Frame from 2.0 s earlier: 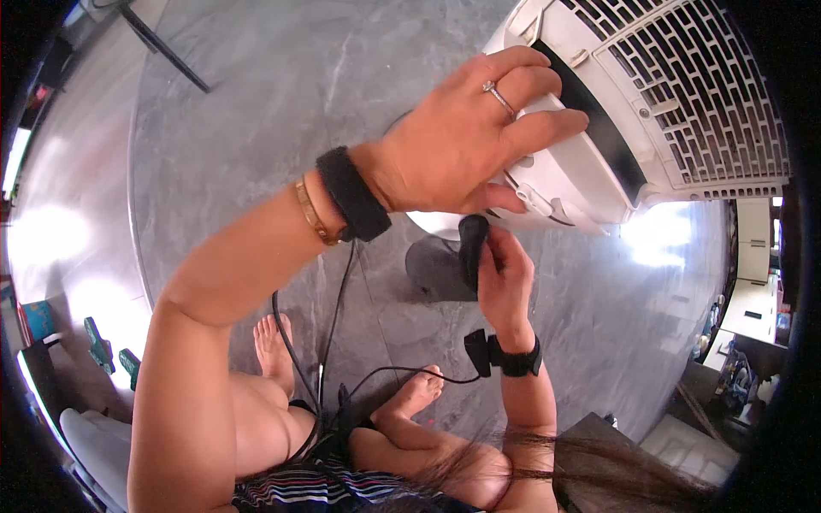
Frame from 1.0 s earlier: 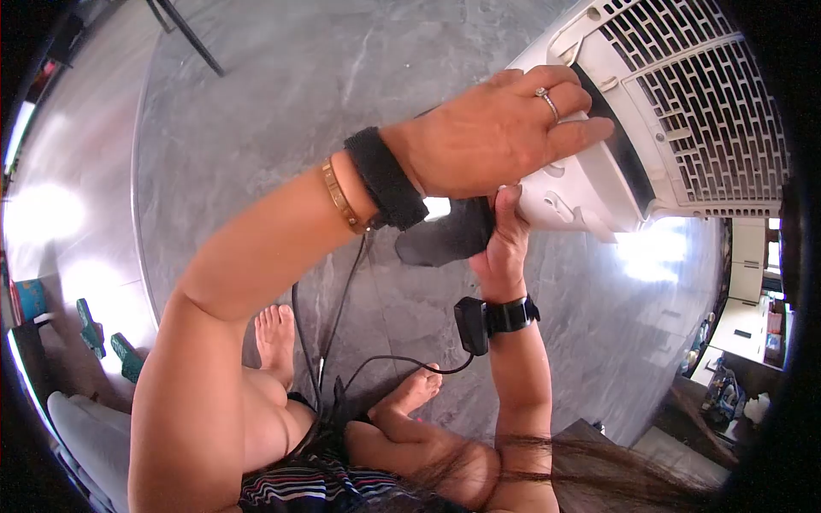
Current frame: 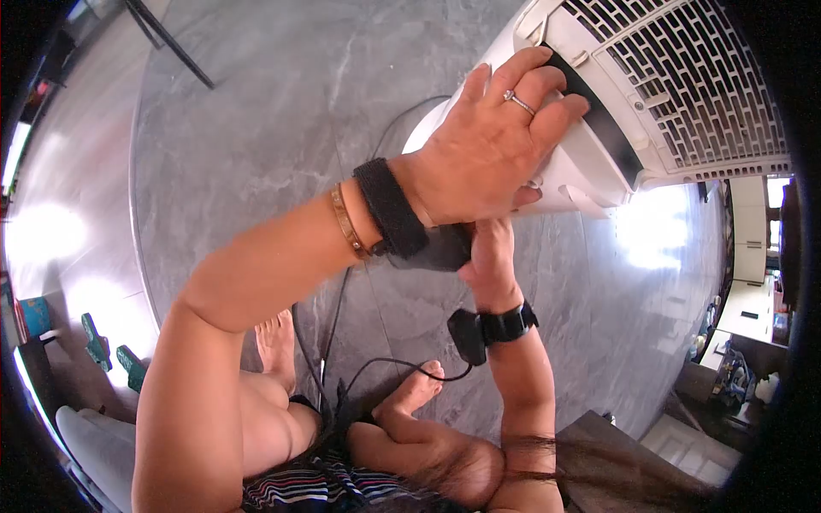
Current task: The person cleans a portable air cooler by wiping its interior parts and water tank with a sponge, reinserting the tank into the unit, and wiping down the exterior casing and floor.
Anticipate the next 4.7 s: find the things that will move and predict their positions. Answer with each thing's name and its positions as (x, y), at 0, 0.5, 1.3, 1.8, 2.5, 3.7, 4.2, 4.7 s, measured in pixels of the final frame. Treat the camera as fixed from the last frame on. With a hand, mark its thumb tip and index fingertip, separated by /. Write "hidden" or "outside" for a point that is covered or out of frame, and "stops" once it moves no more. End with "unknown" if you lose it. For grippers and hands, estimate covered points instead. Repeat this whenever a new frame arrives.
yellow and gray cleaning cloth: (440, 249) (417, 278) (383, 221) (371, 211) (373, 154) (407, 172) (404, 161) (369, 154)
white-fronted water tank: (494, 218) (494, 218) (494, 218) (494, 218) (472, 154) (472, 164) (458, 169) (468, 168)
left hand: (531, 179)/(581, 107) (410, 264)/(419, 259) (365, 196)/(390, 194) (357, 189)/(381, 186) (363, 125)/(393, 113) (468, 250)/(470, 185) (491, 260)/(464, 144) (445, 200)/(417, 137)
right hand: (482, 189)/(468, 168) (462, 214)/(446, 203) (520, 176)/(580, 135) (551, 197)/(571, 135) (535, 190)/(485, 169) (528, 214)/(529, 230) (518, 211)/(523, 235) (523, 215)/(521, 229)

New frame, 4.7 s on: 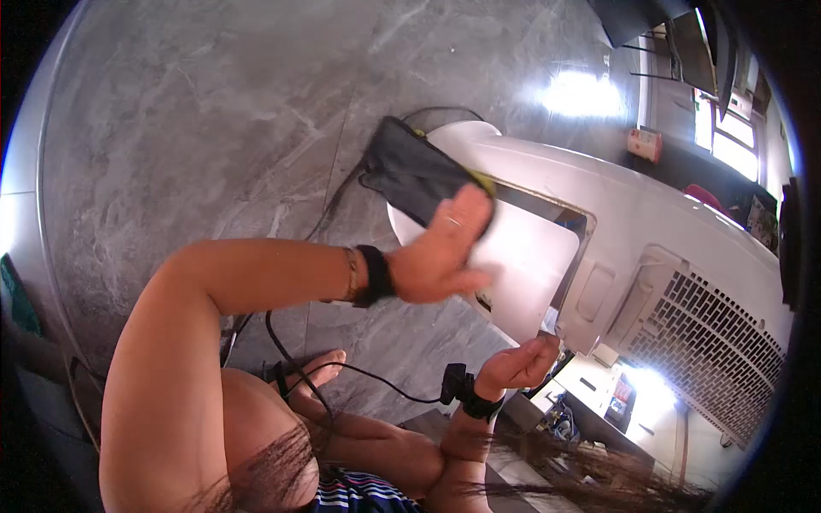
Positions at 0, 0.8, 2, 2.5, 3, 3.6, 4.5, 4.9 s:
yellow and gray cleaning cloth: (421, 173) (475, 260) (438, 135) (501, 145) (500, 143) (490, 135) (459, 159) (437, 129)
left hand: (481, 281)/(483, 198) (481, 339)/(528, 310) (505, 135)/(515, 158) (575, 213)/(580, 204) (567, 204)/(572, 196) (545, 191)/(546, 182) (454, 161)/(457, 154) (434, 150)/(435, 147)
right hand: (539, 337)/(525, 337) (551, 379)/(541, 325) (546, 355)/(536, 334) (541, 355)/(531, 335) (539, 355)/(523, 340) (543, 360)/(526, 335) (532, 344)/(526, 337) (543, 352)/(531, 338)

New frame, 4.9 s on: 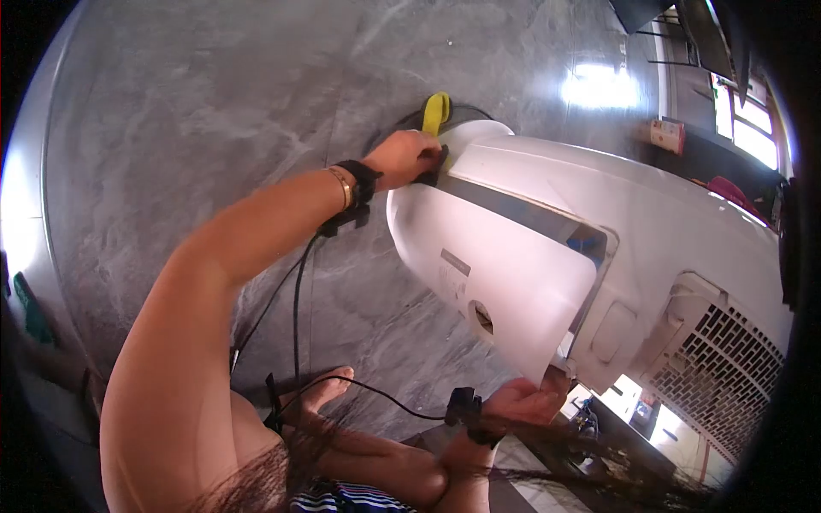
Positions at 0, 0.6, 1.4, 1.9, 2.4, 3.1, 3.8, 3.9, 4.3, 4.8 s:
yellow and gray cleaning cloth: (435, 132) (393, 139) (354, 154) (350, 157) (364, 159) (378, 164) (398, 156) (407, 156) (442, 158) (486, 163)
white-fronted water tank: (498, 274) (495, 275) (496, 274) (494, 274) (500, 271) (496, 279) (496, 280) (497, 281) (503, 289) (511, 295)
left hand: (433, 155)/(435, 151) (371, 117)/(355, 105) (415, 179)/(429, 172) (398, 190)/(414, 187) (416, 185)/(426, 178) (424, 180)/(433, 176) (450, 197)/(455, 188) (458, 201)/(464, 190) (494, 223)/(499, 215) (539, 231)/(539, 228)
right hand: (551, 387)/(540, 369) (554, 382)/(551, 361) (551, 383)/(551, 363) (515, 377)/(535, 368) (515, 381)/(530, 378) (525, 377)/(535, 368) (526, 375)/(533, 363) (527, 376)/(533, 363) (525, 370)/(536, 370) (529, 365)/(533, 367)

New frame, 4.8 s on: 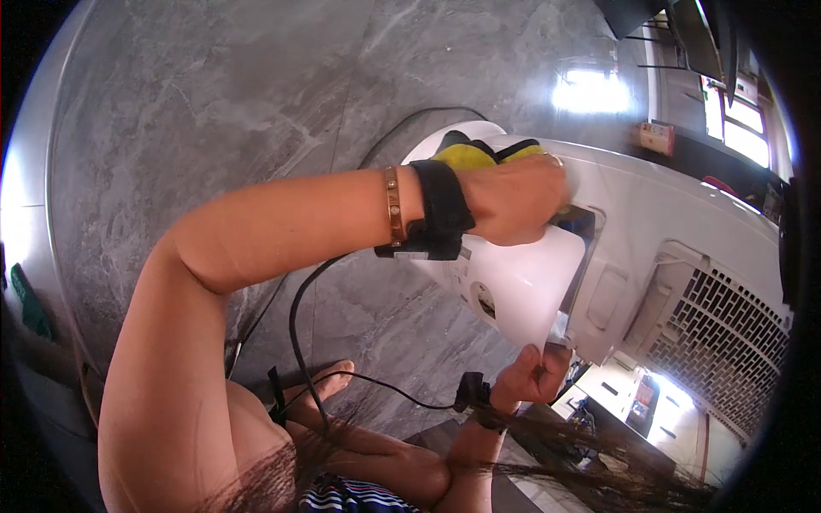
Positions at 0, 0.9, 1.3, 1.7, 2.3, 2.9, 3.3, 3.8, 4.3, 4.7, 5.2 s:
yellow and gray cleaning cloth: (485, 153) (519, 154) (521, 154) (522, 154) (519, 196) (545, 248) (530, 207) (545, 229) (547, 250) (513, 227) (543, 251)
white-fronted water tank: (509, 276) (513, 275) (515, 276) (512, 276) (501, 285) (486, 310) (487, 303) (467, 326) (458, 342) (429, 375) (398, 381)
left hand: (534, 211)/(534, 209) (559, 221)/(600, 221) (569, 231)/(600, 230) (572, 226)/(591, 233) (553, 169)/(570, 157) (588, 234)/(588, 236) (593, 170)/(587, 192) (613, 206)/(609, 193) (592, 228)/(581, 207) (595, 178)/(574, 188) (607, 213)/(591, 214)
right hand: (530, 340)/(533, 344) (532, 340)/(536, 343) (534, 341)/(536, 345) (527, 344)/(532, 349) (501, 360)/(519, 366) (472, 372)/(495, 378) (499, 388)/(523, 388) (465, 404)/(493, 407) (466, 391)/(508, 368) (447, 448)/(487, 424) (406, 450)/(449, 427)

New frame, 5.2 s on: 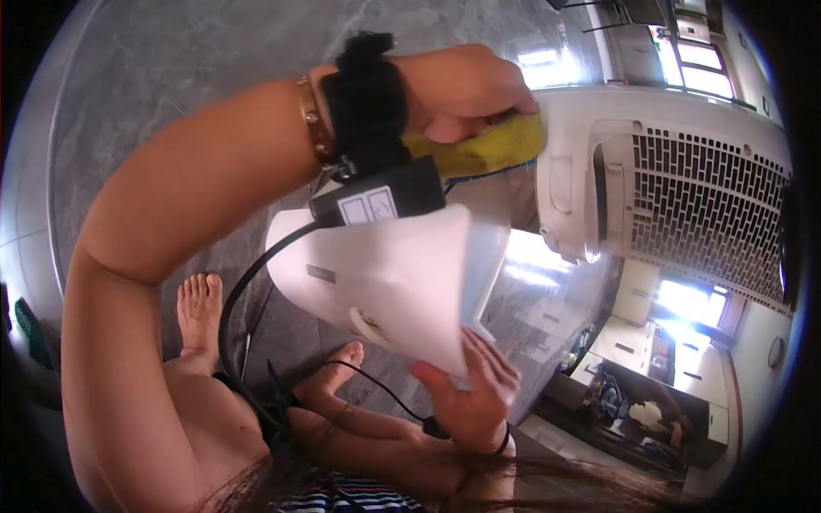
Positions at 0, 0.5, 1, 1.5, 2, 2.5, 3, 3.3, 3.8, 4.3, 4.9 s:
yellow and gray cleaning cloth: (488, 149) (509, 179) (484, 89) (497, 216) (507, 220) (508, 224) (505, 213) (503, 206) (498, 195) (502, 176) (512, 138)
white-fronted water tank: (391, 281) (390, 278) (420, 275) (408, 292) (422, 288) (420, 295) (418, 298) (417, 297) (414, 290) (413, 286) (409, 280)
left hand: (524, 102)/(518, 113) (541, 145)/(536, 152) (484, 39)/(494, 58) (500, 200)/(512, 203) (529, 227)/(520, 201) (523, 210)/(512, 200) (527, 200)/(515, 191) (523, 188)/(510, 177) (522, 179)/(511, 169) (519, 160)/(510, 152) (517, 107)/(513, 110)
right hand: (415, 360)/(449, 318) (420, 366)/(439, 323) (493, 364)/(503, 337) (468, 368)/(481, 342) (472, 364)/(487, 343) (471, 373)/(485, 349) (470, 374)/(482, 352) (470, 373)/(482, 352) (468, 372)/(480, 349) (464, 376)/(477, 349) (465, 380)/(472, 353)

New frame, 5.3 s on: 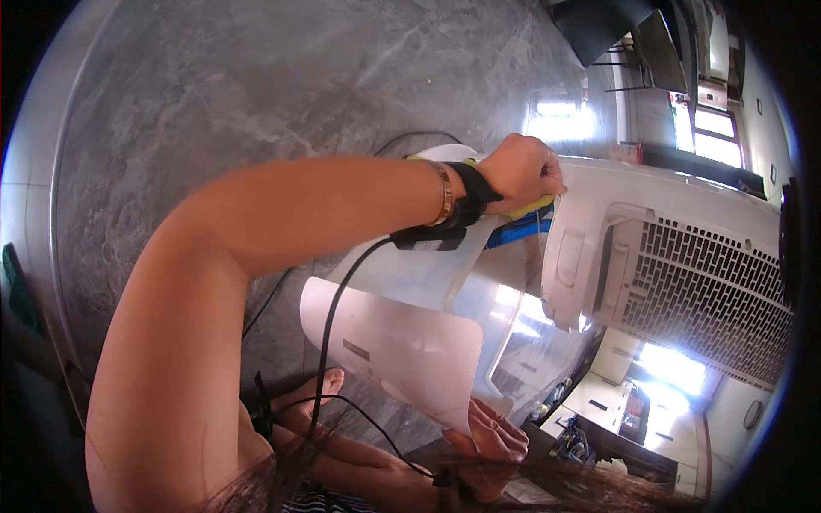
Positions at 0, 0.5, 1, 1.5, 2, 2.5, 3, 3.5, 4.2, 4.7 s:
yellow and gray cleaning cloth: (526, 205) (414, 202) (373, 180) (502, 153) (513, 175) (511, 169) (504, 167) (505, 169) (481, 170) (456, 174)
white-fronted water tank: (410, 326) (411, 323) (411, 324) (412, 324) (412, 325) (411, 322) (411, 315) (411, 317) (410, 308) (409, 305)
left hand: (558, 187)/(552, 182) (470, 184)/(435, 187) (363, 110)/(388, 139) (530, 185)/(527, 171) (507, 217)/(520, 211) (508, 213)/(525, 206) (510, 212)/(528, 200) (506, 215)/(530, 205) (478, 206)/(487, 199) (443, 202)/(451, 197)

